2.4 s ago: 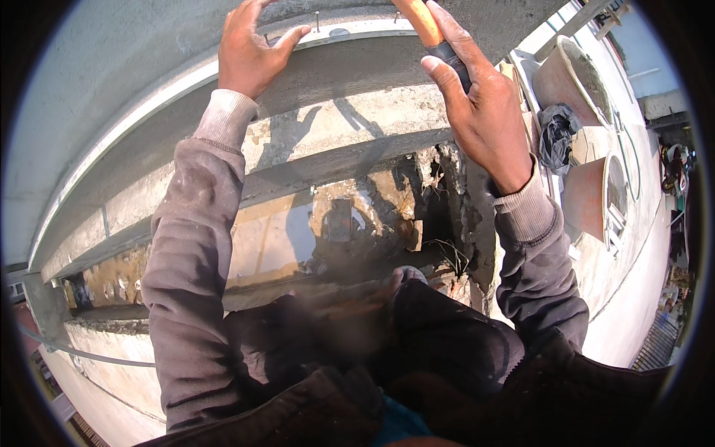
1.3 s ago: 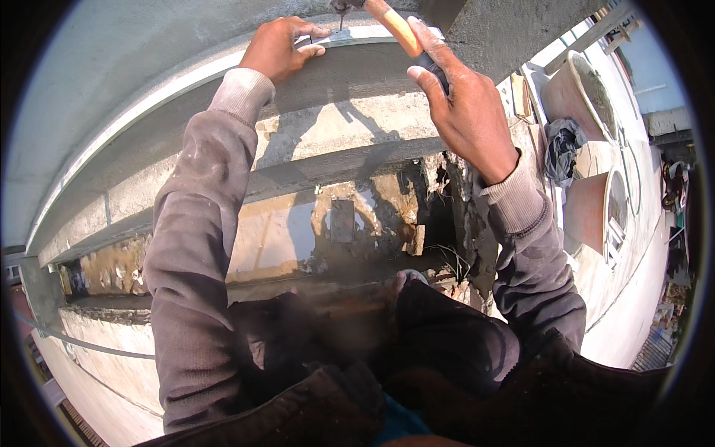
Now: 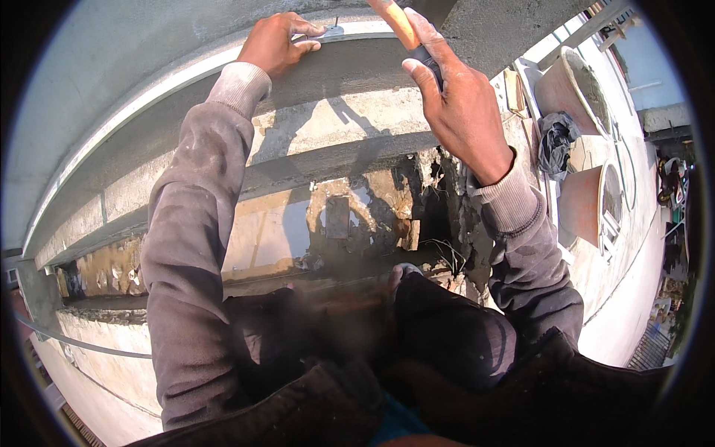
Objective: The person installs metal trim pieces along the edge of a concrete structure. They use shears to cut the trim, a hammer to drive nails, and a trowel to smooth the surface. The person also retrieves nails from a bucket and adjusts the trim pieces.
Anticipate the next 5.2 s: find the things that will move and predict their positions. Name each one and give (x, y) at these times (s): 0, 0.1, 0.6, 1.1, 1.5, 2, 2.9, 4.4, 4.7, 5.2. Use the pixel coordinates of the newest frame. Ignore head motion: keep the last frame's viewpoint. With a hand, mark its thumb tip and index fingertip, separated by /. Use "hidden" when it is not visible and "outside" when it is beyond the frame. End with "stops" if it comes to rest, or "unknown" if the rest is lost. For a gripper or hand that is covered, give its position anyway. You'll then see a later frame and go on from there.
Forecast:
claw hammer with orange and black handle: (397, 22) (395, 24) (426, 82) (523, 255) (533, 247) (539, 265) stops
left hand: (314, 44)/(317, 29) (313, 46)/(316, 32) (302, 41)/(306, 26) (279, 38)/(288, 26) (337, 69)/(362, 51) unknown
right hand: (410, 62)/(416, 12) (405, 72)/(405, 27) (446, 143)/(461, 100) (516, 277)/(530, 272) (528, 267)/(541, 253) outside/(483, 434) outside (666, 117)/(654, 111) (655, 99)/(639, 91) (651, 81)/(637, 72)

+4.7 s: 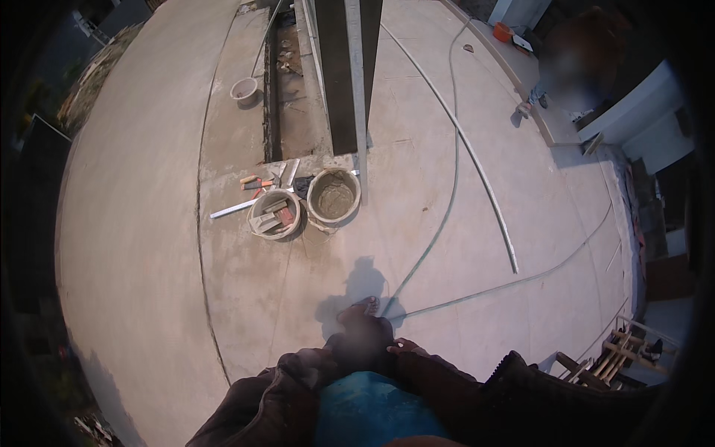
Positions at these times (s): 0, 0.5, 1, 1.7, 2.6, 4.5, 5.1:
left hand: (379, 342)/(375, 336) (329, 378)/(324, 371) (343, 361)/(340, 359) (346, 386)/(340, 382) (340, 367)/(338, 367) (148, 236)/(149, 241) (153, 124)/(151, 127)
right hand: (385, 353)/(395, 341) (408, 348)/(414, 331) (455, 332)/(459, 322) (448, 324)/(448, 313) (449, 310)/(448, 301) (213, 154)/(218, 154) (224, 191)/(230, 194)

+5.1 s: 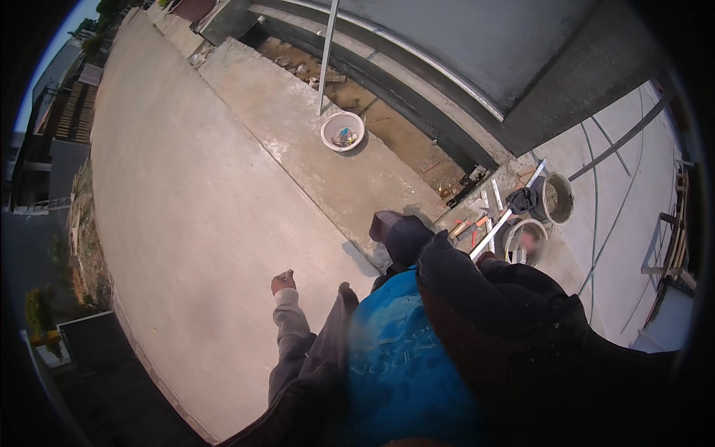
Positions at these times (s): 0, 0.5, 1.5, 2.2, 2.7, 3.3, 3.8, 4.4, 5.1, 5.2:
claw hammer with orange and black handle: (473, 227) (473, 227) (473, 227) (473, 227) (473, 227) (473, 227) (473, 227) (476, 231) (490, 249) (487, 249)
small metal nails: hidden hidden hidden (348, 147) (335, 142) (337, 143) (366, 140) (395, 172) (373, 141) (371, 125)
left hand: (293, 270)/(289, 275) (302, 197)/(301, 197) (281, 156)/(282, 158) (284, 166)/(283, 172) (322, 136)/(324, 142) (316, 135)/(319, 137) (363, 138)/(365, 140) (397, 170)/(395, 173) (373, 151)/(371, 154) (376, 126)/(374, 129)
right hand: (476, 265)/(479, 263) (372, 153)/(373, 154) (346, 151)/(349, 149) (348, 145)/(348, 148) (334, 140)/(334, 142) (337, 140)/(337, 143) (373, 142)/(371, 142) (466, 232)/(474, 239) (485, 247)/(489, 253) (477, 250)/(481, 254)

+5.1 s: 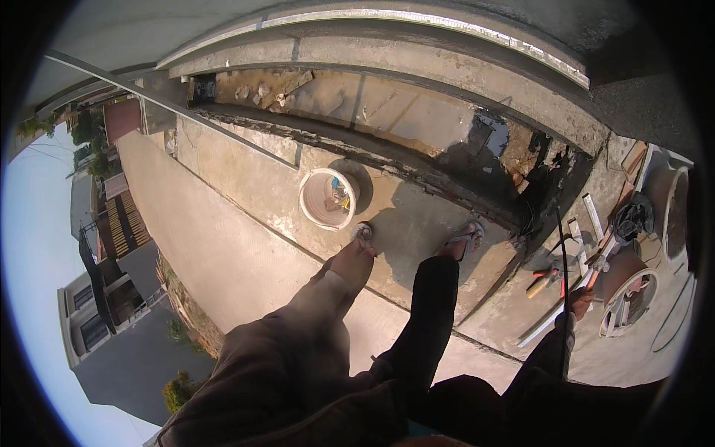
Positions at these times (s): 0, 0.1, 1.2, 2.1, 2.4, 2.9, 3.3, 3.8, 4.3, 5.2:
claw hammer with orange and black handle: (591, 279) (587, 282) (393, 259) (304, 47) (283, 29) (287, 25) (286, 27) (290, 27) (294, 29) (293, 33)
small metal nails: (364, 232) (342, 221) (293, 24) hidden hidden hidden hidden hidden hidden hidden
left hand: (372, 258)/(372, 259) (351, 220)/(352, 225) (296, 21)/(299, 32) (303, 24)/(304, 24) (307, 29)/(303, 23) (313, 27)/(309, 19) (303, 22)/(302, 16) (312, 25)/(303, 18) stops
right hand: (585, 278)/(590, 283) (574, 287)/(580, 290) (379, 281)/(404, 274) (301, 71)/(319, 66) (286, 45)/(300, 35) (289, 44)/(301, 34) (288, 44)/(300, 35) (291, 45)/(304, 36) (300, 47)/(311, 38) (301, 46)/(311, 39)

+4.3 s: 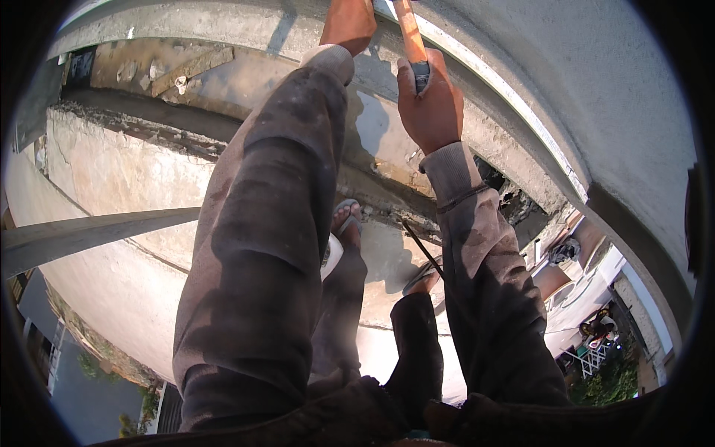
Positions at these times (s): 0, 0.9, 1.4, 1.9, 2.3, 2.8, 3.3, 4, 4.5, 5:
claw hammer with orange and black handle: (410, 30) (397, 32) (446, 314) (404, 379) (208, 412) (59, 339) hidden hidden (35, 177) (48, 177)
small metal nails: hidden hidden hidden hidden (198, 401) (75, 346) hidden hidden hidden hidden
left hand: (357, 3)/outside (353, 4)/outside (342, 250)/(355, 239) (316, 405)/(326, 393) (197, 409)/(202, 394) (71, 345)/(74, 341) unknown
right hand: (397, 66)/(414, 56) (394, 62)/(409, 56) (435, 327)/(442, 323) (392, 391)/(404, 385) (211, 421)/(218, 411) (74, 360)/(75, 350) unknown

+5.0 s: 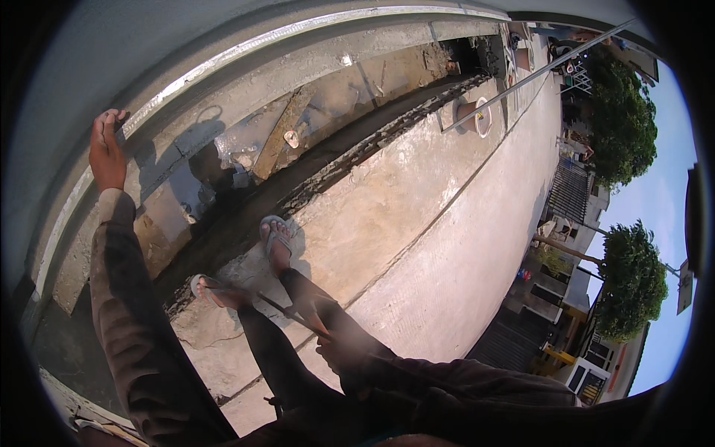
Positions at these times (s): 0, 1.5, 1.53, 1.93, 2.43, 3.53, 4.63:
claw hammer with orange and black handle: (311, 318) (281, 241) (277, 236) (192, 148) (191, 162) (164, 129) (180, 128)
left hand: (106, 120)/(112, 114) (128, 130)/(120, 121) (129, 129)/(121, 120) (130, 120)/(121, 114) (123, 122)/(126, 111) (136, 116)/(127, 108) (143, 124)/(128, 111)
right hand: (317, 344)/(314, 333) (278, 271)/(281, 265) (273, 265)/(277, 259) (195, 182)/(203, 168) (193, 184)/(201, 168) (160, 153)/(174, 137) (177, 153)/(187, 140)

